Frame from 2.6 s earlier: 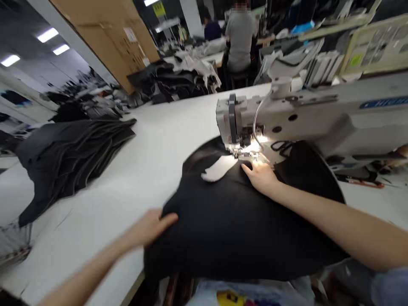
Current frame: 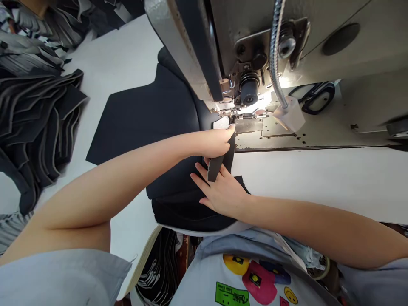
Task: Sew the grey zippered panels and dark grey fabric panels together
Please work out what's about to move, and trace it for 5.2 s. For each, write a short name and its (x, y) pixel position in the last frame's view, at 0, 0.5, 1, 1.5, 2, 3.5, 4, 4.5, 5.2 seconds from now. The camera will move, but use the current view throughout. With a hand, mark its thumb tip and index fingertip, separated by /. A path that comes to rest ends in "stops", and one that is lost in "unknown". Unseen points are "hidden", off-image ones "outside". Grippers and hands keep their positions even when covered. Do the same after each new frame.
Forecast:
large dark grey fabric panel with grey backing: (169, 140) (174, 140) (175, 138) (168, 119) (155, 106) (156, 92) (160, 90) (160, 88) (161, 87)
narrow light grey fabric piece: (219, 140) (221, 132) (221, 125) (222, 125) (223, 125) hidden hidden hidden hidden
left hand: (223, 144)/(232, 125) (220, 153)/(229, 133) (224, 141)/(229, 131) (225, 133)/(226, 134) (216, 172)/(210, 164) (197, 153)/(193, 163) (190, 144)/(195, 147) (187, 141)/(197, 137) (189, 144)/(194, 154)
right hand: (198, 198)/(191, 174) (221, 210)/(210, 190) (238, 188)/(226, 173) (228, 168)/(219, 155) (225, 149)/(224, 139) (236, 127)/(234, 129) (238, 127)/(237, 128) stops

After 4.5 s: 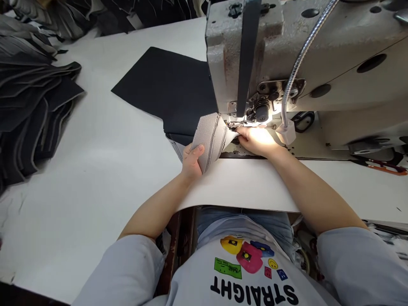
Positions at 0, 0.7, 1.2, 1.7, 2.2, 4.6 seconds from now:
large dark grey fabric panel with grey backing: (180, 98) (181, 97) (187, 100) (187, 104) (189, 106) (196, 82)
left hand: (203, 144)/(208, 142) (205, 147)/(203, 157) (223, 139)/(226, 140) (229, 137)/(230, 141) (228, 136)/(227, 142) (224, 124)/(225, 121)
right hand: (242, 137)/(239, 138) (240, 138)/(238, 136) (243, 145)/(236, 145) (245, 168)/(231, 165) (210, 168)/(205, 165) (190, 147)/(184, 133)

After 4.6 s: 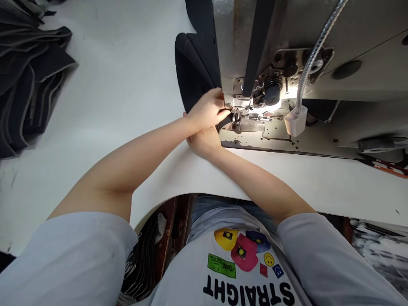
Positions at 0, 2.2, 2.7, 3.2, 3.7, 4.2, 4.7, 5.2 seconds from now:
large dark grey fabric panel with grey backing: (199, 59) (101, 98) (82, 90) (114, 106) (137, 117) (162, 112) (161, 98) (170, 96)
rounded grey fabric piece: hidden hidden hidden (201, 166) (194, 180) (193, 183) (195, 163) (206, 157)
narrow light grey fabric piece: hidden (211, 108) (211, 108) (218, 116) (224, 123) (225, 116) (223, 101) hidden
left hand: (227, 112)/(228, 109) (182, 195)/(213, 149) unknown

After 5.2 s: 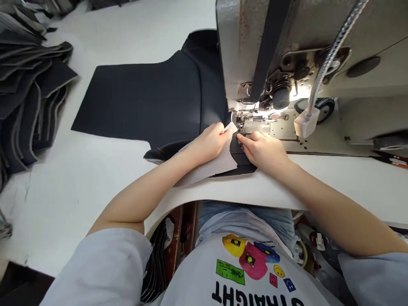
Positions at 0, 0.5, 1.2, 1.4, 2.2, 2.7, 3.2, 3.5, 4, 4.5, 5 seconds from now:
large dark grey fabric panel with grey backing: (172, 104) (177, 101) (189, 104) (190, 102) (188, 104) (179, 106) (189, 104) (195, 103) (196, 104) (198, 103) (191, 91)
rounded grey fabric piece: (212, 162) (214, 160) (222, 160) (225, 159) (227, 159) (226, 162) (225, 159) (224, 161) (221, 166) (222, 169) (216, 152)
left hand: (222, 138)/(227, 136) (229, 137)/(229, 138) (236, 135)/(236, 134) (237, 134)/(236, 134) (234, 133)/(239, 129) (234, 135)/(240, 133) (242, 140)/(244, 134) (252, 148)/(244, 132) (246, 158)/(241, 130) (243, 150)/(245, 148) (241, 147)/(244, 146)
right hand: (244, 143)/(238, 136) (245, 174)/(233, 170) (247, 163)/(243, 166) (251, 162)/(247, 164) (256, 159)/(247, 164) (255, 161)/(249, 165) (248, 168)/(238, 173) (242, 172)/(233, 175) (240, 181)/(237, 183) (238, 180)/(234, 181) (229, 178)/(227, 173)

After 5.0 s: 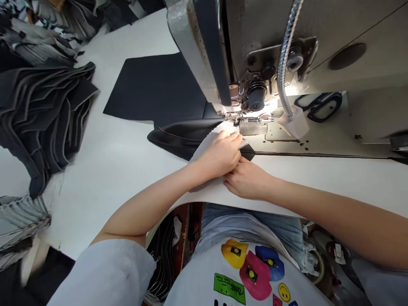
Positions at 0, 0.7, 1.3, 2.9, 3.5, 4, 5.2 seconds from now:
large dark grey fabric panel with grey backing: (172, 98) (174, 78) (175, 68) (181, 47) (181, 40) (159, 128) (104, 180)
rounded grey fabric piece: (210, 155) (204, 137) (202, 123) (198, 108) (208, 113) (206, 184) (208, 182)
narrow light grey fabric piece: hidden hidden hidden hidden hidden (194, 125) (186, 120)
left hand: (235, 149)/(240, 148) (231, 138)/(235, 145) (229, 131)/(234, 137) (234, 129)/(232, 127) (197, 90)/(190, 89) (182, 166)/(185, 162) unknown
right hand: (224, 181)/(224, 175) (208, 168)/(212, 164) (198, 165)/(199, 150) (243, 147)/(241, 134) (245, 145)/(241, 134) (216, 167)/(203, 163) (220, 162)/(206, 165)

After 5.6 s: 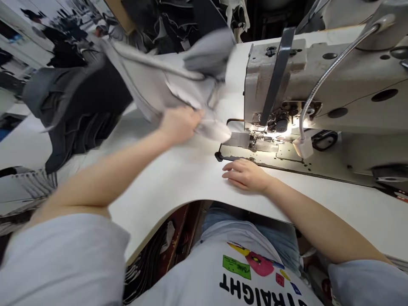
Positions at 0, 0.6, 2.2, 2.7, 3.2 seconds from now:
large dark grey fabric panel with grey backing: (169, 85) (191, 115) (246, 136) (246, 136) (214, 141)
rounded grey fabric piece: (210, 53) (224, 165) (238, 175) (238, 175) (230, 177)
left hand: (206, 134)/(206, 124) (209, 157)/(220, 146) unknown
right hand: (229, 179)/(224, 178) (235, 158)/(224, 156) (241, 155)/(227, 157) (242, 158)/(225, 159) (239, 161)/(229, 160)

